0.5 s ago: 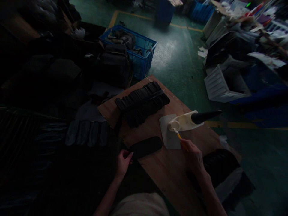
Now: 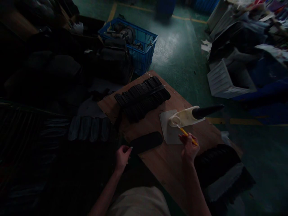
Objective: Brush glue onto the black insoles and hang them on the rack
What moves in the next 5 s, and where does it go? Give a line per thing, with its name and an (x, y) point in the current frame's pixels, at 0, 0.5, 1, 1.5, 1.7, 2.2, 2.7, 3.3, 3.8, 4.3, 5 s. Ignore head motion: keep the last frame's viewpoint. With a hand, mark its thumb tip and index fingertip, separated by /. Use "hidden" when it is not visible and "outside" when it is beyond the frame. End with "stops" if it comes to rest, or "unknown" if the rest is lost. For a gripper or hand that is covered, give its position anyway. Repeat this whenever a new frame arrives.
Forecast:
yellow-handled glue brush: (186, 133) (185, 138) (144, 161) (161, 156) (147, 159) (163, 148) (153, 144) (136, 157) (146, 149) (160, 141) (148, 162)
right hand: (189, 134)/(189, 134) (187, 139)/(187, 138) (146, 169)/(145, 163) (160, 162)/(160, 157) (150, 164)/(150, 159) (162, 153)/(162, 149) (153, 151)/(152, 147) (138, 163)/(137, 159) (150, 159)/(148, 154) (161, 150)/(159, 146) (149, 167)/(149, 162)

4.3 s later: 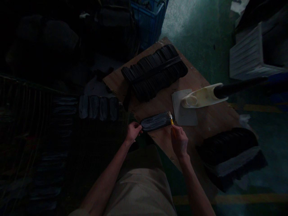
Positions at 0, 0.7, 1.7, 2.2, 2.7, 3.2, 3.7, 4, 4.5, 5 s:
yellow-handled glue brush: (172, 121) (160, 139) (131, 139) (129, 140) (127, 140) (159, 135) (164, 134) (157, 134) (179, 129) (174, 125)
black insole: (156, 122) (157, 121) (72, 137) (81, 134) stops
left hand: (143, 125)/(140, 126) (143, 125)/(140, 126) (64, 152)/(64, 154) (78, 146)/(76, 149) (80, 145)/(78, 149) (139, 128)/(137, 130) (144, 125)/(141, 127) stops
right hand: (173, 130)/(171, 126) (161, 144)/(161, 140) (131, 141)/(137, 137) unknown

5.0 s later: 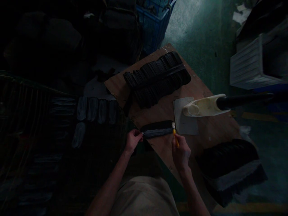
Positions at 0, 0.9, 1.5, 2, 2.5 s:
yellow-handled glue brush: (175, 134) (152, 141) (169, 141) (174, 132) (165, 142)
right hand: (174, 140)/(173, 137) (155, 146)/(154, 143) (167, 147)/(167, 144) (174, 136)/(173, 133) (164, 149)/(164, 146)

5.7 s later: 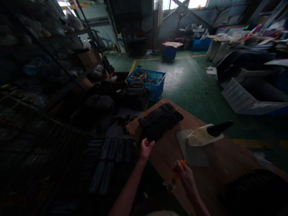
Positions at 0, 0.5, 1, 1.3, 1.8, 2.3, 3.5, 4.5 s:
yellow-handled glue brush: (176, 176) (169, 161) (165, 150) (160, 137) (159, 134) (159, 134) (160, 132) (181, 167)
small stack of black insoles: hidden (149, 130) (149, 131) (149, 132) (150, 136) (150, 138) (152, 146) (155, 157)
left hand: (153, 141)/(147, 140) (156, 135)/(147, 133) (153, 136)/(147, 133) (152, 138)/(147, 135) (154, 145)/(149, 141) (153, 147)/(148, 142) (148, 159)/(150, 150) (147, 164)/(152, 157)

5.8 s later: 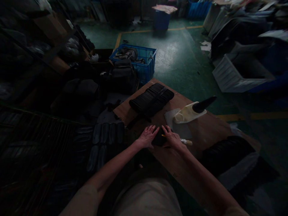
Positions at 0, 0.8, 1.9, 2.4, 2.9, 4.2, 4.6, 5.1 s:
yellow-handled glue brush: (180, 140) (185, 148) hidden (125, 145) (122, 165) (176, 151) (181, 148) (187, 124)
right hand: (165, 146)/(163, 126) (168, 147)/(168, 130) unknown

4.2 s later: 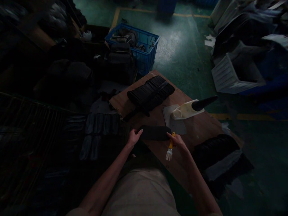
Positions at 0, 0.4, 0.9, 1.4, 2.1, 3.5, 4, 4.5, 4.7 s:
yellow-handled glue brush: (171, 145) (176, 143) (187, 121) (179, 118) (186, 122) (152, 137) (150, 136) (170, 136) (172, 139)
right hand: (166, 133)/(171, 140) (171, 133)/(175, 138) (186, 122)/(185, 120) (178, 119)/(176, 117) (185, 122)/(187, 121) (153, 139)/(154, 137) (152, 139)/(152, 136) (172, 139)/(173, 137) (171, 142)/(172, 139)

